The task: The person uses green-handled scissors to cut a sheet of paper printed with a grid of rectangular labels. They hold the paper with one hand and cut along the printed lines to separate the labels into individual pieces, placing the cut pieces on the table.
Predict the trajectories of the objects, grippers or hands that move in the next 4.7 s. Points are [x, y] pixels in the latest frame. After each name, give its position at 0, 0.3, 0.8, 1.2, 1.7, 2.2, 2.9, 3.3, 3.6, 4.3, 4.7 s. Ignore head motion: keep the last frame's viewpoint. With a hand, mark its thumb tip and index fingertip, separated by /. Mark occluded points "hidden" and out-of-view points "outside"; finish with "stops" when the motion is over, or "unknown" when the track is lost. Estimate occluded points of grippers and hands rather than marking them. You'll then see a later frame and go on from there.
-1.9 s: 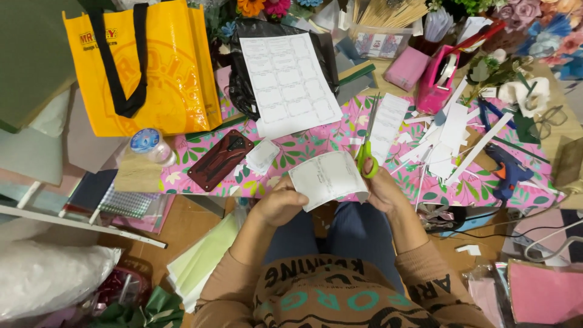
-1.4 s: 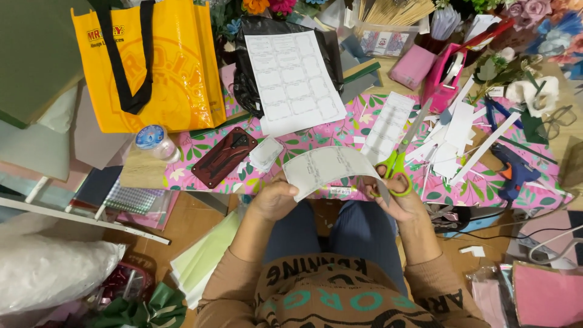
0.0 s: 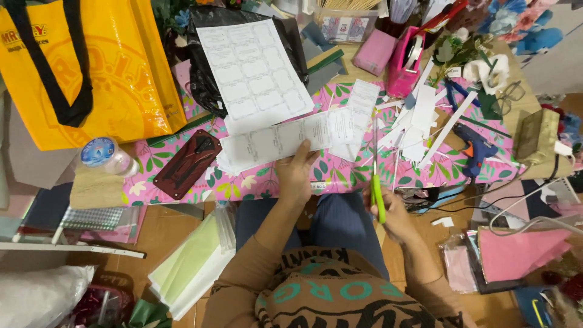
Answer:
green-handled scissors: [375, 175] [357, 189] [347, 180] [347, 178] [347, 180] [347, 180] [334, 187] [322, 181] [317, 177] [323, 185] [322, 186]
printed paper label strip: [286, 140] [300, 142] [307, 148] [306, 151] [307, 150] [306, 149] [285, 157] [273, 163] [267, 161] [264, 152] [285, 155]
left hand: [307, 141]/[304, 134] [318, 143]/[318, 138] [324, 153]/[322, 147] [323, 158]/[321, 152] [323, 153]/[321, 147] [323, 154]/[322, 149] [300, 159]/[291, 149] [288, 166]/[277, 155] [283, 165]/[275, 156] [284, 154]/[283, 155] [309, 161]/[306, 160]
right hand: [369, 207]/[365, 194] [363, 226]/[344, 211] [354, 213]/[334, 204] [351, 211]/[335, 205] [347, 210]/[340, 208] [345, 205]/[342, 211] [335, 211]/[332, 216] [324, 204]/[319, 211] [322, 198]/[317, 206] [340, 216]/[315, 212] [331, 220]/[316, 213]

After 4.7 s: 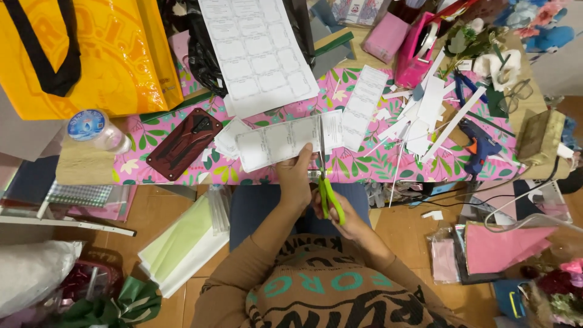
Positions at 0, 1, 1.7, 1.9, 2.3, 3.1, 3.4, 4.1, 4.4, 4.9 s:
printed paper label strip: [287, 140] [290, 140] [290, 140] [288, 142] [291, 148] [290, 144] [286, 135] [302, 137] [307, 140] [307, 141]
left hand: [311, 149]/[308, 147] [312, 150]/[305, 142] [313, 151]/[305, 143] [314, 150]/[309, 144] [318, 157]/[316, 157] [286, 148]/[285, 145] [284, 141]/[278, 134] [303, 144]/[295, 135] [308, 150]/[300, 142] [309, 148]/[301, 140]
right hand: [330, 209]/[314, 202] [323, 201]/[320, 204] [323, 201]/[322, 206] [324, 201]/[322, 206] [328, 196]/[323, 202] [330, 188]/[325, 196] [347, 194]/[321, 198] [330, 211]/[311, 203] [331, 207]/[313, 201] [329, 204]/[316, 201]

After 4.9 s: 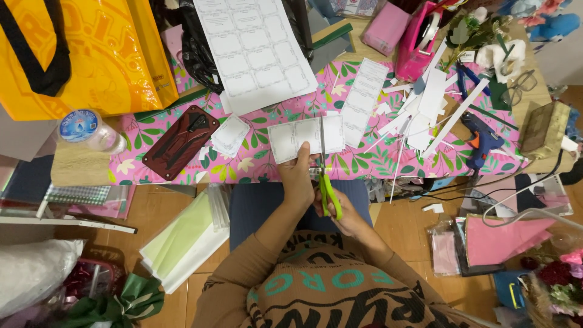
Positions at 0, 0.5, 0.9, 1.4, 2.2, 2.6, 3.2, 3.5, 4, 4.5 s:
green-handled scissors: [323, 170] [323, 170] [323, 169] [326, 169] [326, 164] [326, 158] [321, 175] stops
left hand: [307, 144]/[298, 136] [307, 142]/[299, 135] [307, 142]/[297, 134] [310, 151]/[301, 144] [289, 148]/[287, 139] [286, 146]/[286, 139] [299, 140]/[301, 139] [302, 146]/[302, 143] [302, 146]/[301, 143] [303, 142]/[303, 137]
right hand: [328, 202]/[315, 199] [323, 198]/[318, 200] [322, 197]/[321, 202] [325, 194]/[321, 200] [326, 187]/[323, 194] [338, 180]/[324, 188] [328, 205]/[311, 198] [331, 203]/[313, 199] [329, 202]/[314, 199] [323, 198]/[318, 201]

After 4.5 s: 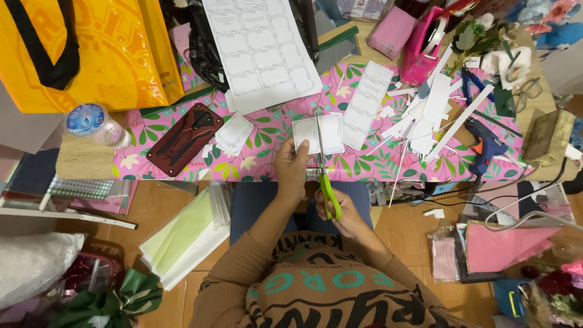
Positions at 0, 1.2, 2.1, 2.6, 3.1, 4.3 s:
green-handled scissors: [323, 170] [327, 166] [354, 158] [369, 159] [364, 133] [378, 134]
small stack of cut paper labels: hidden [337, 138] [337, 138] [334, 138] [324, 141] [323, 140]
left hand: [306, 141]/[306, 137] [315, 146]/[313, 139] [316, 142]/[301, 122] [327, 141]/[321, 125] [329, 151]/[317, 117] [320, 143]/[314, 134]
right hand: [324, 198]/[320, 201] [326, 191]/[321, 198] [386, 179]/[362, 193] [386, 184]/[365, 193] [359, 153]/[352, 164] [369, 148]/[356, 154]

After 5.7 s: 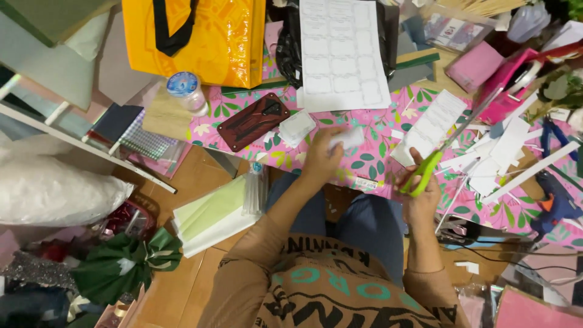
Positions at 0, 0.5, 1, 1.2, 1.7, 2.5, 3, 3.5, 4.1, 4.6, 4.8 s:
green-handled scissors: [439, 153] [445, 160] [451, 160] [468, 175] [466, 205] [494, 185] [467, 171] [445, 187] [401, 199] stops
printed paper label strip: [430, 128] [430, 128] [430, 128] [430, 128] [429, 127] [394, 151] [375, 159] [361, 144] [369, 150] stops
small stack of cut paper labels: [347, 139] [302, 122] [306, 122] [299, 128] stops
left hand: [341, 144]/[344, 130] [298, 127]/[297, 116] [309, 133]/[302, 113] [345, 132]/[331, 121] [407, 156]/[398, 135] [342, 136]/[347, 134] [360, 199]/[372, 173] [385, 151]/[385, 146] [392, 161]/[388, 149] [388, 165]/[381, 149] [387, 166]/[380, 148]
right hand: [418, 174]/[407, 170] [423, 182]/[415, 173] [426, 183]/[417, 174] [439, 195]/[429, 186] [443, 222]/[432, 209] [458, 201]/[455, 180] [428, 184]/[430, 185] [421, 214]/[416, 201] [398, 239]/[378, 219] [397, 235]/[378, 219] [396, 233]/[377, 220]

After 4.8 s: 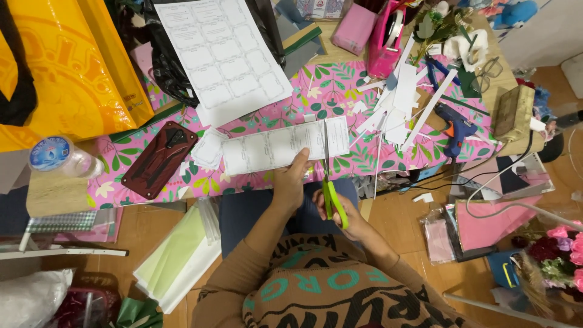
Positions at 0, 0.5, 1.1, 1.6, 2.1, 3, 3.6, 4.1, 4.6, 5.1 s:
left hand: [306, 152]/[296, 137] [308, 154]/[298, 142] [310, 148]/[300, 137] [305, 147]/[299, 140] [305, 144]/[297, 140] [302, 139]/[300, 139] [316, 148]/[303, 134] [314, 147]/[303, 135] [314, 148]/[302, 135] [319, 150]/[312, 142]
right hand: [334, 214]/[317, 206] [334, 209]/[322, 207] [331, 203]/[328, 210] [333, 199]/[331, 208] [336, 195]/[332, 204] [341, 210]/[322, 206] [333, 207]/[318, 204] [332, 203]/[323, 205] [328, 200]/[326, 207] [330, 198]/[326, 206]

